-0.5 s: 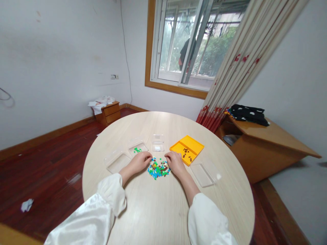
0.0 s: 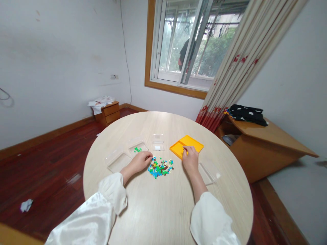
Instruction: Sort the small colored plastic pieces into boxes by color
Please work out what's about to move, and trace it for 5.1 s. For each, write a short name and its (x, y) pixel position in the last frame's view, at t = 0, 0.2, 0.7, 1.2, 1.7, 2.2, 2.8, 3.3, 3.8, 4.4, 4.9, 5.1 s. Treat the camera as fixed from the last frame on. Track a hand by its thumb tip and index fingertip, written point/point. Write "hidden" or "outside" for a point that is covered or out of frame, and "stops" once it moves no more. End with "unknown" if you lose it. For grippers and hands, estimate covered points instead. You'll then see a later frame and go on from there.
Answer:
small green plastic piece: hidden hidden hidden (152, 165) (153, 166) (143, 147) (140, 148) hidden hidden hidden hidden hidden
left hand: (151, 158)/(153, 160) (151, 158)/(153, 160) (150, 165)/(152, 167) (150, 166)/(153, 168) (151, 168)/(154, 170) (145, 150)/(147, 151) (141, 149)/(143, 148) (154, 161)/(157, 161) (154, 162)/(158, 162) stops
right hand: (185, 149)/(181, 147) (183, 150)/(180, 148) (169, 162)/(164, 161) (165, 165)/(160, 166) stops

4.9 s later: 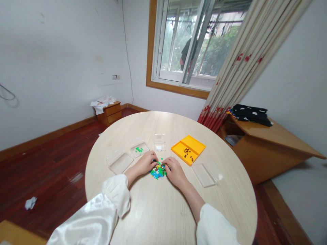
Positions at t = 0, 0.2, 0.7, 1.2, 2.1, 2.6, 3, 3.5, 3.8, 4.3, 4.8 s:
small green plastic piece: (157, 162) (157, 162) (157, 160) (149, 149) (143, 146) hidden hidden hidden hidden hidden hidden
small green plastic piece: hidden hidden hidden hidden hidden hidden (154, 156) (150, 153) (149, 151) (143, 148) (143, 148)
left hand: (157, 163)/(158, 164) (157, 163)/(158, 164) (155, 162)/(157, 163) (149, 150)/(150, 150) (143, 147)/(145, 144) (157, 163)/(159, 164) (153, 155)/(154, 157) (149, 153)/(151, 154) (148, 151)/(150, 152) (141, 149)/(145, 149) (144, 149)/(147, 149)
right hand: (166, 165)/(161, 165) (166, 165)/(161, 165) (166, 165)/(161, 165) (166, 164)/(161, 165) (166, 165)/(161, 165) (166, 165)/(161, 165) (166, 165)/(161, 165) (166, 164)/(161, 165) (166, 164)/(161, 164) (166, 164)/(160, 164) (160, 164)/(154, 159)

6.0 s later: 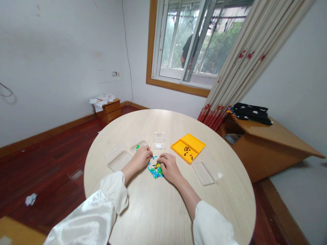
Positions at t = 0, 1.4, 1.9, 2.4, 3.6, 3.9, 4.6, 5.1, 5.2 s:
small brown plastic piece: (158, 161) (158, 160) (185, 147) hidden hidden hidden hidden hidden hidden
small brown plastic piece: hidden hidden hidden hidden (163, 157) (184, 148) (186, 147) hidden hidden
left hand: (151, 156)/(153, 157) (151, 156)/(152, 157) (152, 152)/(149, 158) (149, 156)/(151, 158) (158, 157)/(158, 160) (154, 155)/(151, 161) (155, 165)/(154, 167) (155, 159)/(156, 161) (156, 158)/(157, 161)
right hand: (162, 163)/(156, 163) (162, 163)/(156, 161) (184, 153)/(182, 144) (180, 155)/(179, 146) (165, 157)/(162, 157) (185, 150)/(183, 148) (187, 152)/(185, 145) (174, 155)/(170, 150) (166, 158)/(162, 153)

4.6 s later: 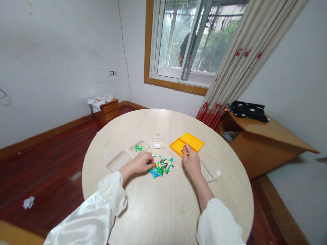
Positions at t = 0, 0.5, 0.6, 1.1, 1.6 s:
small brown plastic piece: hidden hidden hidden (158, 158) (169, 152)
left hand: (153, 165)/(153, 167) (154, 158)/(155, 161) (155, 157)/(155, 160) (157, 157)/(159, 160) (154, 156)/(157, 157)
right hand: (185, 151)/(184, 144) (172, 154)/(168, 149) (164, 157)/(161, 153) (159, 159)/(156, 158) (171, 153)/(169, 154)

